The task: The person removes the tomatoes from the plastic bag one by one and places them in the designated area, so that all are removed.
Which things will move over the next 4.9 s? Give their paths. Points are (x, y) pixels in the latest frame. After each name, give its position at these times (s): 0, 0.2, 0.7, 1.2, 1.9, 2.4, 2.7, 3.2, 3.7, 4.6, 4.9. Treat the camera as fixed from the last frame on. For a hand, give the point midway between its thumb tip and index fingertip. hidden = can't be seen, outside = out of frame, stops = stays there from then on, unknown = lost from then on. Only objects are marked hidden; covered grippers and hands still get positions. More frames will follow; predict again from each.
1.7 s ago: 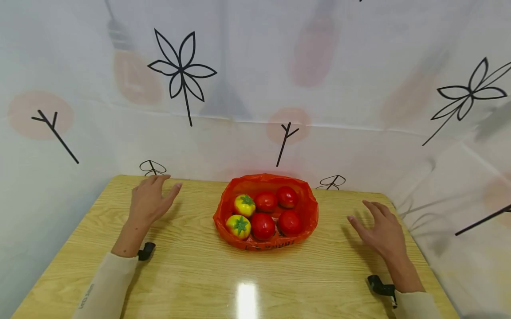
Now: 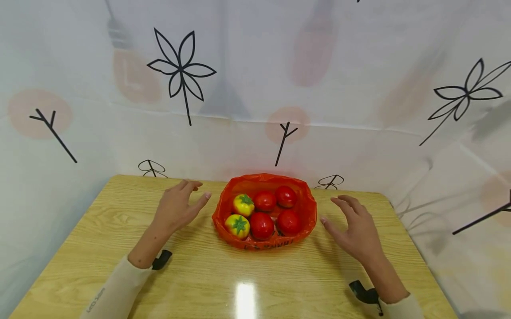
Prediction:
red tomato: (288, 222) (288, 222) (288, 222) (288, 222) (288, 222) (288, 222) (288, 222) (288, 221) (287, 218) (292, 209) (293, 208)
left hand: (212, 191) (215, 191) (222, 192) (228, 192) (235, 191) (237, 189) (240, 187) (240, 184) (240, 185) (237, 188) (236, 189)
right hand: (336, 211) (332, 212) (320, 213) (309, 213) (294, 215) (289, 218) (287, 220) (286, 221) (287, 217) (294, 207) (297, 205)

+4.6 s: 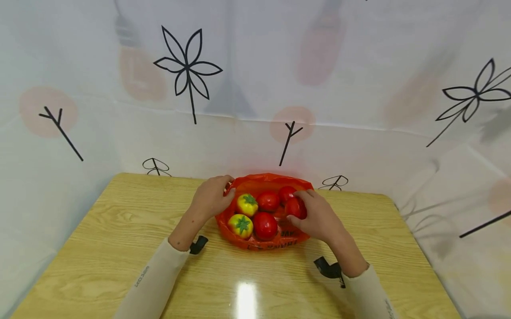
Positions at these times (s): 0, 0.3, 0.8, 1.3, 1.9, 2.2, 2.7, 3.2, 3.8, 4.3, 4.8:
red tomato: (296, 209) (298, 208) (303, 205) (319, 198) (330, 194) (337, 194) (340, 194) (339, 196) (336, 198) stops
right hand: (299, 207) (302, 205) (306, 203) (320, 196) (334, 192) (341, 191) (344, 191) (344, 192) (342, 196) stops

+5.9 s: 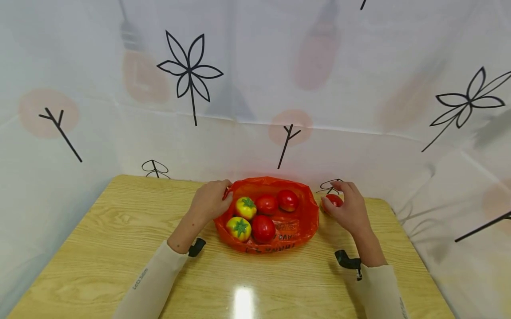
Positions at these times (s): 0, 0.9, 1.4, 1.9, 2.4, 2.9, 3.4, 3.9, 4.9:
right hand: (335, 193) (317, 194) (301, 201) (286, 210) (277, 218) (269, 224) (266, 227) (266, 230) (268, 231)

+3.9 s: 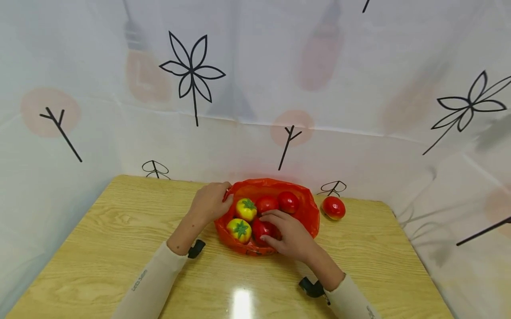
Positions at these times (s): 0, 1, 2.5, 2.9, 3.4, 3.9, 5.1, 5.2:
red tomato: (264, 231) (267, 231) (279, 220) (285, 215) (295, 210) (310, 203) (337, 196) (339, 196)
right hand: (267, 232) (268, 233) (282, 222) (289, 218) (300, 211) (316, 204) (341, 196) (343, 196)

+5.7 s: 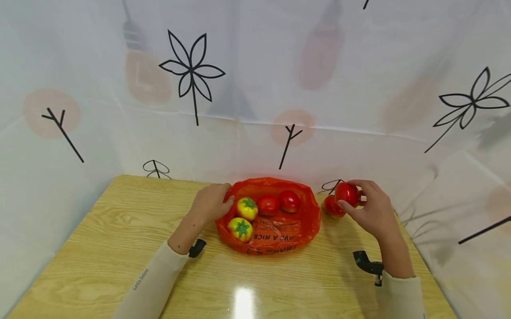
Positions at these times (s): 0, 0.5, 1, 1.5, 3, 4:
red tomato: (347, 195) (353, 195) (359, 199) (362, 203) (358, 209) (360, 211)
right hand: (352, 194) (359, 195) (367, 196) (368, 202) (362, 209) (362, 197)

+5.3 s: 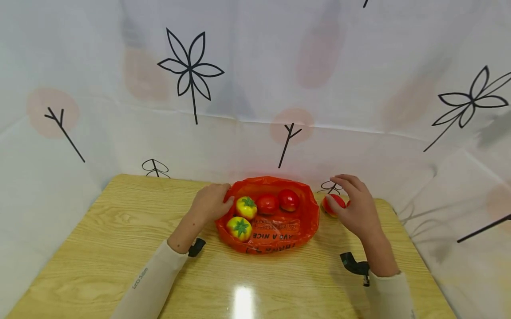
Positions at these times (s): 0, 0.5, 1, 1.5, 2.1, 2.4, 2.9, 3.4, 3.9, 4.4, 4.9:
right hand: (337, 190) (320, 193) (309, 197) (298, 202) (294, 208) stops

